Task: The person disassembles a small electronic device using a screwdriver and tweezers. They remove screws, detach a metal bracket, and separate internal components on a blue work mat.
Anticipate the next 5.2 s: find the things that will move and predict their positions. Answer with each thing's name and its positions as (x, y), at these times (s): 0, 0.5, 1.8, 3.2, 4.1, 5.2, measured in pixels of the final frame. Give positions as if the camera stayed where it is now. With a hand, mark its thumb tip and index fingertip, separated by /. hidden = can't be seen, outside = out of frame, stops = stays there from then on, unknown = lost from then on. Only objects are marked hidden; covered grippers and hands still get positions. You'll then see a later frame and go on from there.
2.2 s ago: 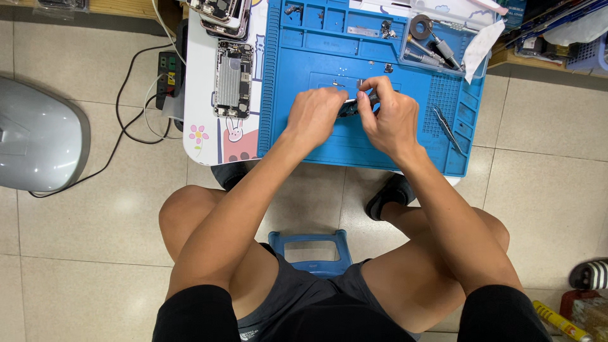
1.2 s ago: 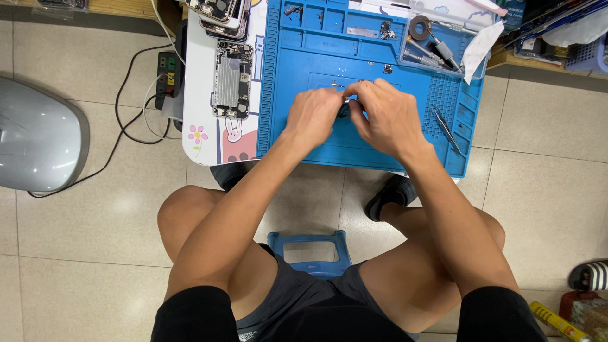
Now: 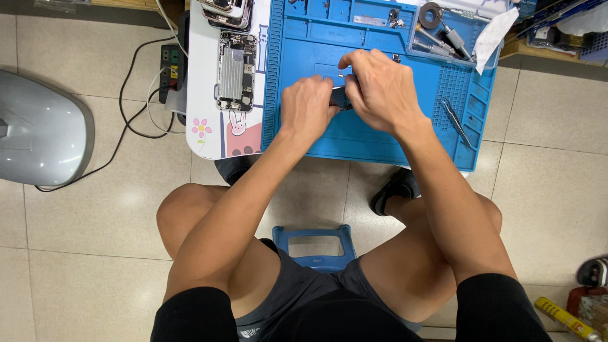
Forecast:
right hand: (352, 77)/(346, 67) (356, 75)/(350, 71) (347, 74)/(352, 74) (354, 79)/(349, 73) (350, 80)/(352, 74) (356, 91)/(360, 80)

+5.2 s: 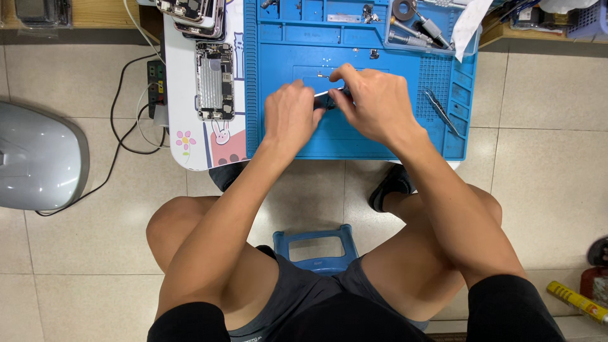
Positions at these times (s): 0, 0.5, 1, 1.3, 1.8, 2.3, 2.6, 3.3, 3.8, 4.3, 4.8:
open silver phone housing: (323, 100) (327, 99) (330, 96) (329, 98) (327, 87) (356, 112) (353, 117) (334, 113) (334, 115) (335, 116) (337, 119)
blue precision screwdriver: hidden (441, 14) (432, 28) (428, 34) stops
left hand: (323, 110)/(306, 108) (329, 109)/(319, 101) (325, 106)/(318, 105) (318, 108)/(316, 104) (331, 94)/(321, 97) (368, 96)/(363, 94) (364, 97)/(360, 102) (339, 84)/(338, 97) (342, 81)/(337, 100) (347, 84)/(336, 102) (350, 89)/(336, 109)
right hand: (334, 91)/(337, 79) (443, 8)/(444, 8) (431, 33)/(435, 24) (429, 42)/(430, 34) (448, 47)/(448, 44) (395, 98)/(387, 90) (373, 88)/(367, 83) (350, 83)/(346, 82) (355, 85)/(347, 87) (358, 85)/(345, 88) (359, 88)/(346, 89)

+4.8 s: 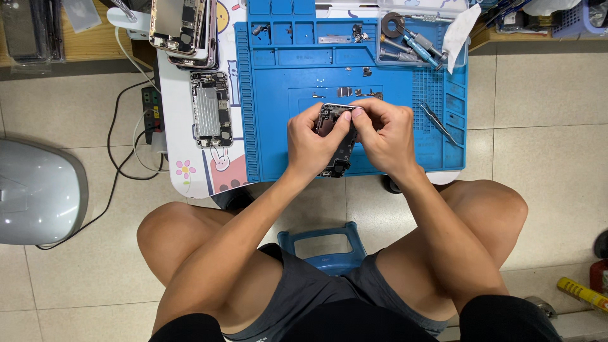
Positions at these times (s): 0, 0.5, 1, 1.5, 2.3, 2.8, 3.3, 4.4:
left hand: (348, 111)/(335, 131) (339, 104)/(328, 129) (337, 107)/(325, 131) (336, 107)/(331, 126) (343, 119)/(324, 138) (348, 120)/(327, 136) (349, 122)/(328, 140) (338, 143)/(336, 121)
right hand: (357, 109)/(344, 111) (350, 107)/(340, 116) (349, 106)/(339, 116) (351, 108)/(337, 116) (349, 118)/(349, 131) (354, 119)/(357, 136) (354, 122)/(358, 139) (357, 120)/(355, 110)

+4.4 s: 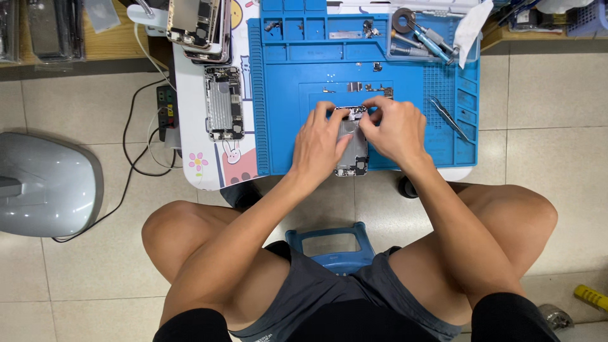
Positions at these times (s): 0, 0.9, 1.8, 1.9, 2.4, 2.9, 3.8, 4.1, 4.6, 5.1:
L-shaped phone logic board: (389, 93) (389, 93) (389, 93) (392, 109) (398, 117) (403, 117) (381, 130) (374, 115) (320, 78) (296, 59)
curved metal tweezers: (450, 119) hidden hidden hidden hidden hidden hidden hidden (439, 109) (374, 87)
left hand: (348, 137)/(346, 114) (349, 138)/(346, 116) (356, 139)/(354, 115) (357, 139)/(355, 116) (357, 140)/(351, 122) (356, 139)/(354, 124) (370, 116)/(390, 130) (367, 114)/(379, 115) (319, 67)/(323, 66) (306, 58)/(311, 51)
right hand: (367, 114)/(365, 105) (414, 99)/(408, 93) (389, 128)/(381, 86) (391, 129)/(381, 88) (398, 117)/(387, 106) (401, 115)/(388, 110) (381, 125)/(386, 120) (402, 101)/(399, 74) (439, 114)/(443, 110) (368, 87)/(363, 84)

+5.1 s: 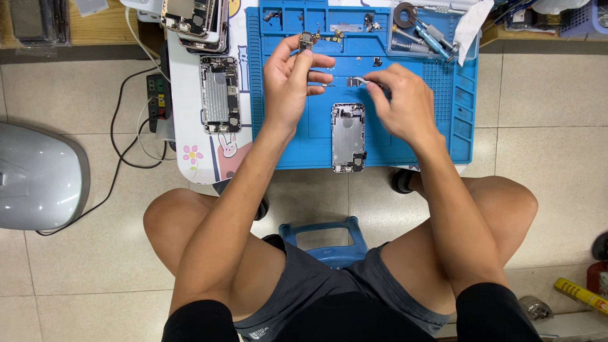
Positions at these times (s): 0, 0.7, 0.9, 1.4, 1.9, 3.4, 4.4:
L-shaped phone logic board: (305, 52) (302, 55) (301, 54) (302, 55) (303, 68) (340, 87) (342, 95)
curved metal tweezers: (376, 84) (351, 81) (350, 81) (351, 83) (378, 77) (408, 93) (402, 92)
small thin metal bracket: hidden hidden hidden hidden (355, 66) (369, 96) hidden
left hand: (309, 52)/(315, 44) (306, 52)/(313, 44) (306, 53)/(311, 47) (306, 53)/(313, 46) (313, 62)/(309, 54) (359, 101)/(356, 69) (355, 99)/(365, 97)
right hand: (370, 84)/(364, 80) (344, 82)/(341, 79) (343, 82)/(339, 79) (343, 84)/(340, 83) (374, 72)/(374, 72) (396, 88)/(391, 90) (389, 87)/(383, 91)

